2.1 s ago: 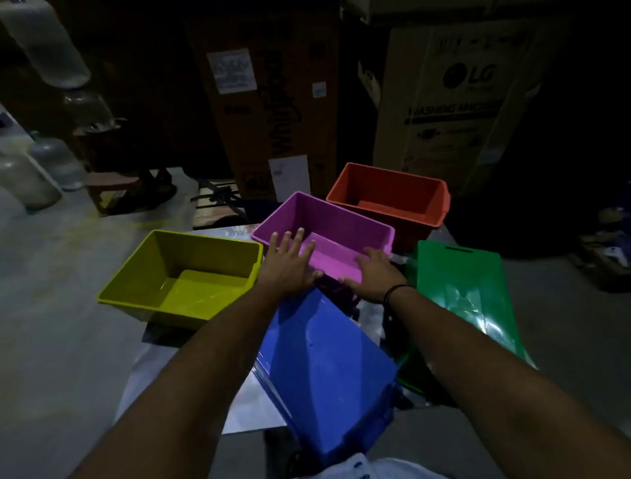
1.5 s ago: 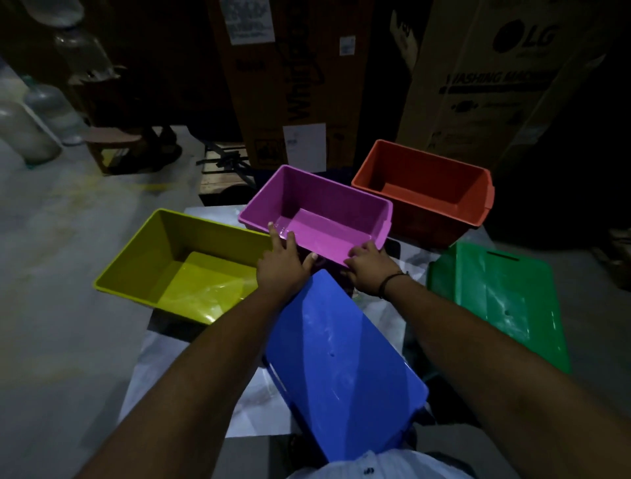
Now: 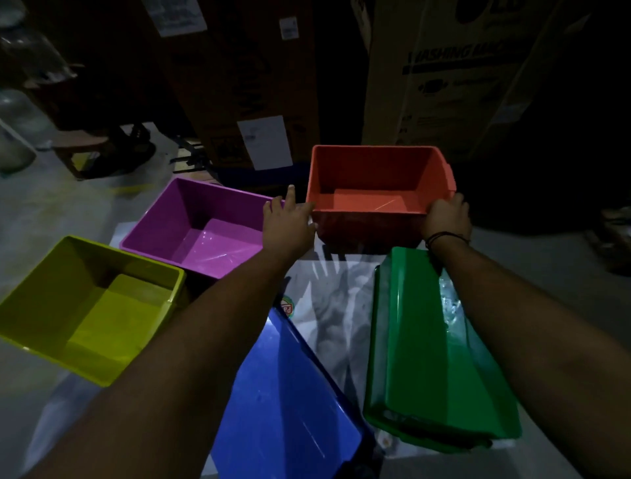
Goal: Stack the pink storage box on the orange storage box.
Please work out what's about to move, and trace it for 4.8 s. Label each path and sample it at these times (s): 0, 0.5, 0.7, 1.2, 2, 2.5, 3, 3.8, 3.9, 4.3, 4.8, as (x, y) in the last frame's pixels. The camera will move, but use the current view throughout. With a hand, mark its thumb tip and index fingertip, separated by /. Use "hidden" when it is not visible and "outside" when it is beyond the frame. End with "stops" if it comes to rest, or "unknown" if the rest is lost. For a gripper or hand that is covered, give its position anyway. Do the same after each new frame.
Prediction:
orange storage box: (380, 194) (368, 197) (371, 203) (377, 208) (377, 233) stops
pink storage box: (202, 232) (202, 232) (202, 232) (202, 232) (202, 232) (202, 232) (191, 237) (204, 190) (230, 193) (329, 155) (387, 168)
left hand: (316, 225)/(312, 202) (318, 234)/(320, 221) (316, 240)/(325, 229) (305, 251)/(314, 243) (299, 257)/(308, 239) (213, 276)/(211, 276) (202, 282)/(201, 265) (159, 229)/(146, 232) (177, 215)/(166, 218) (278, 191)/(268, 181) (345, 196)/(333, 187)
right hand: (437, 216)/(437, 214) (433, 215)/(430, 213) (433, 222)/(433, 220) (443, 237)/(449, 223) (417, 240)/(433, 219) (263, 279)/(264, 263) (229, 277)/(245, 276) (274, 212)/(278, 207) (301, 198)/(308, 188) (397, 188)/(412, 179) (442, 188)/(461, 186)

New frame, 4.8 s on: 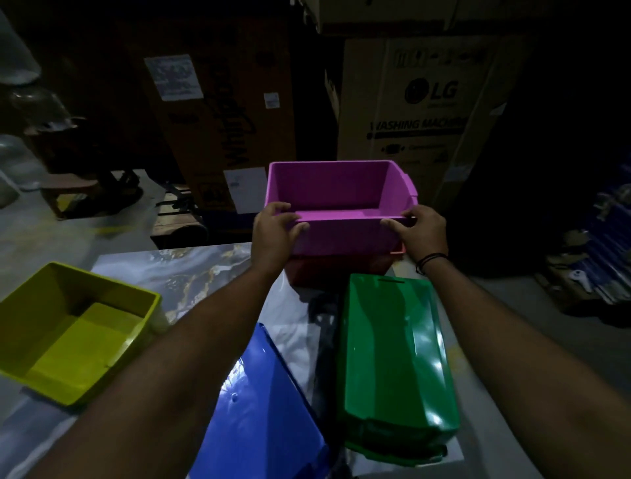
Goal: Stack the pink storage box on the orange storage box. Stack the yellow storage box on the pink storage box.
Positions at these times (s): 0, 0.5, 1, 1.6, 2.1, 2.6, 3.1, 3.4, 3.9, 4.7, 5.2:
pink storage box: (340, 205) (347, 218) (344, 226) (343, 228) (330, 245) stops
yellow storage box: (74, 331) (74, 331) (74, 331) (74, 331) (74, 331) (74, 331) (92, 308) (119, 295) (179, 269) (208, 201) (293, 187)
left hand: (306, 226)/(296, 219) (303, 244)/(299, 248) (293, 258)/(290, 266) (295, 261)/(293, 264) (236, 283)/(236, 276) (134, 333)/(132, 317) (147, 284)/(133, 295) (159, 274)/(161, 276) (90, 267)/(79, 283) (113, 220)/(119, 211) (228, 195)/(213, 179)
right hand: (382, 221)/(398, 221) (385, 241)/(397, 239) (387, 252)/(402, 235) (385, 256)/(402, 238) (297, 283)/(302, 266) (210, 319)/(210, 308) (119, 336)/(143, 308) (149, 305)/(167, 284) (211, 251)/(214, 253) (269, 208)/(276, 211) (322, 204)/(350, 211)

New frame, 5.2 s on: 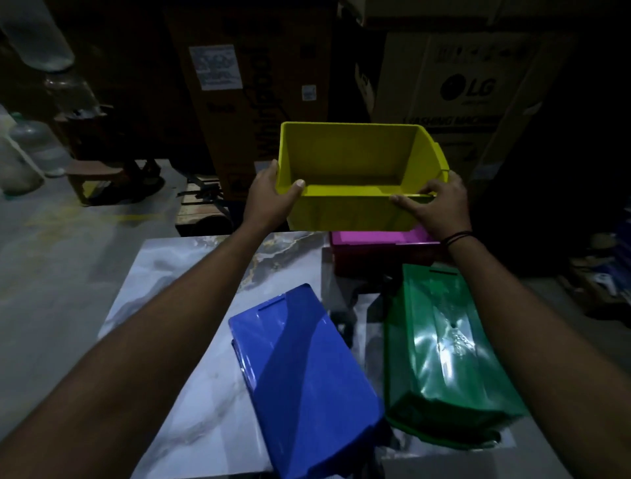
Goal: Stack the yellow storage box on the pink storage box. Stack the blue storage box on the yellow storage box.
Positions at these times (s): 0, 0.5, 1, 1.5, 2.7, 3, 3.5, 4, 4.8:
yellow storage box: (361, 176) (408, 191) (400, 201) (394, 212) (392, 216) (394, 216) (388, 217) stops
blue storage box: (304, 380) (304, 380) (304, 380) (304, 380) (304, 380) (304, 380) (304, 380) (300, 367) (254, 353)
left hand: (304, 181)/(284, 165) (355, 166)/(357, 172) (354, 207)/(344, 199) (346, 235)/(339, 226) (342, 242)/(330, 241) (335, 243)/(329, 235) (295, 271)/(288, 264) (267, 338)/(249, 310) (273, 367)/(248, 333)
right hand: (397, 192)/(419, 200) (455, 177)/(478, 195) (439, 211)/(459, 213) (432, 234)/(452, 238) (426, 243)/(441, 246) (425, 247)/(436, 238) (363, 288)/(376, 264) (318, 365)/(343, 348) (264, 354)/(305, 329)

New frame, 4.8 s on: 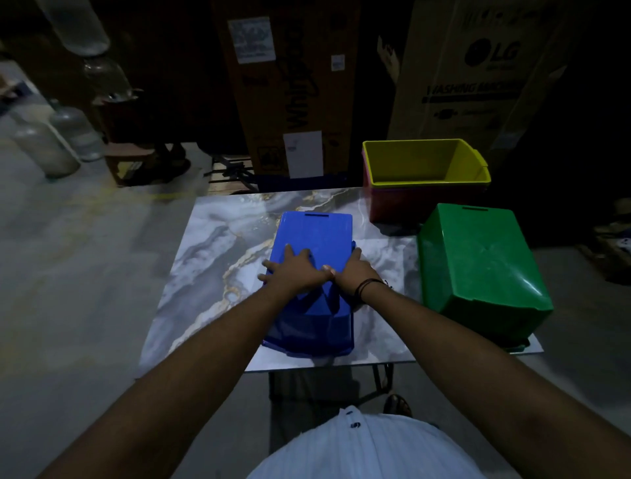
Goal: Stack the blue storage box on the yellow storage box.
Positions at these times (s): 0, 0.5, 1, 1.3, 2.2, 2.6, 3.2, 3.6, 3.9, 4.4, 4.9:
blue storage box: (311, 277) (311, 276) (319, 237) (332, 240) (318, 252) (308, 222) (399, 135) (447, 116) (442, 131) (431, 154) (428, 157)
left hand: (337, 271)/(309, 254) (360, 296)/(307, 247) (300, 235)/(289, 223) (274, 215)/(258, 210) (243, 265)/(246, 254) (239, 254)/(241, 241) (342, 133)/(326, 120) (413, 127)/(382, 96) (416, 134)/(393, 114) (407, 173)/(385, 157) (404, 177)/(382, 159)
right hand: (326, 266)/(356, 252) (355, 269)/(354, 282) (340, 236)/(341, 234) (339, 256)/(330, 248) (353, 257)/(373, 230) (335, 244)/(351, 215) (426, 157)/(452, 133) (480, 126)/(489, 131) (473, 136)/(482, 143) (462, 170)/(477, 164) (459, 184)/(484, 163)

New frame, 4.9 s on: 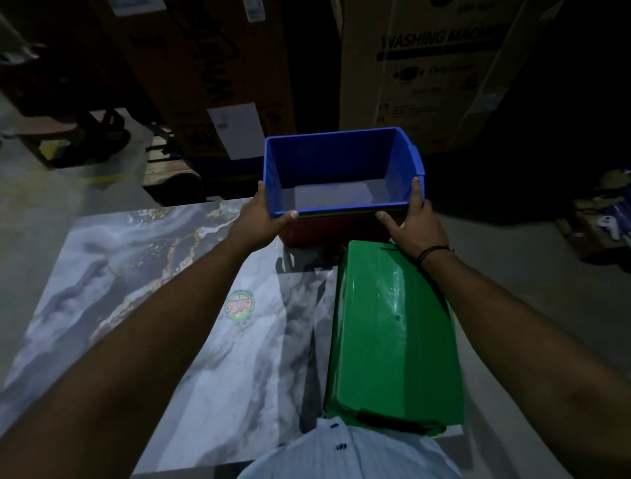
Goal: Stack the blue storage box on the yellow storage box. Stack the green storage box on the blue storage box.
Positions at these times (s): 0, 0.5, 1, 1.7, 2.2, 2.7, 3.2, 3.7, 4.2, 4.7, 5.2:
blue storage box: (341, 174) (340, 176) (331, 196) stops
green storage box: (394, 336) (394, 336) (377, 361) (278, 379) (224, 370) (180, 369) (200, 358) (209, 350) (138, 347) (183, 352) (228, 292)
left hand: (300, 211)/(277, 179) (296, 212)/(263, 183) (294, 308)/(287, 296) (220, 337)/(223, 330) (156, 331)/(160, 311) (90, 306)/(111, 295) (112, 330)/(127, 320) (121, 325)/(129, 313) (114, 349)/(124, 340) (106, 297)/(99, 311) (166, 234)/(163, 236)
right hand: (379, 215)/(416, 180) (378, 219)/(418, 180) (380, 262)/(407, 256) (292, 300)/(310, 280) (271, 318)/(283, 323) (200, 322)/(215, 327) (187, 396)/(222, 390) (292, 345)/(316, 329) (91, 391)/(120, 327) (281, 302)/(301, 303) (301, 293)/(341, 255)

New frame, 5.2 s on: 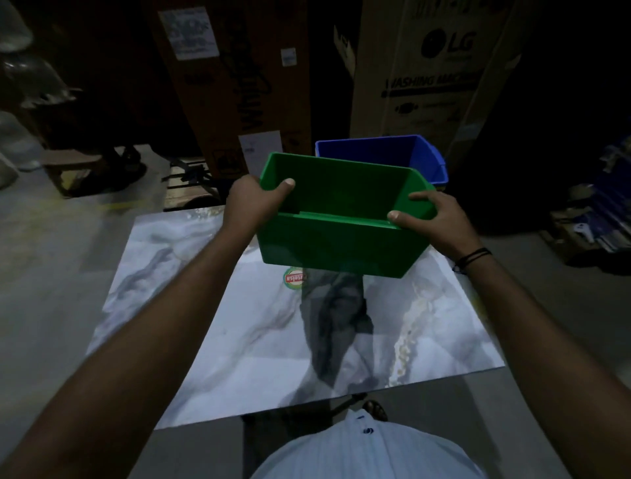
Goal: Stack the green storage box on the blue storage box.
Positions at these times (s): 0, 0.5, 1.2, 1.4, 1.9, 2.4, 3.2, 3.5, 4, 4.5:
green storage box: (343, 212) (401, 146) (394, 142) (392, 147) (383, 158) stops
left hand: (290, 179)/(275, 190) (371, 161)/(315, 112) (377, 163)/(325, 133) (378, 169)/(326, 146) (354, 187)/(319, 171) (360, 185)/(321, 168) (358, 193)/(355, 187) (361, 200)/(354, 182) (344, 195)/(327, 176) (329, 204)/(329, 202)
right hand: (392, 214)/(408, 200) (442, 176)/(458, 140) (426, 166)/(436, 146) (421, 173)/(437, 160) (421, 177)/(442, 155) (419, 178)/(440, 159) (421, 205)/(421, 178) (415, 206)/(420, 171) (437, 200)/(448, 164) (437, 203)/(449, 164)

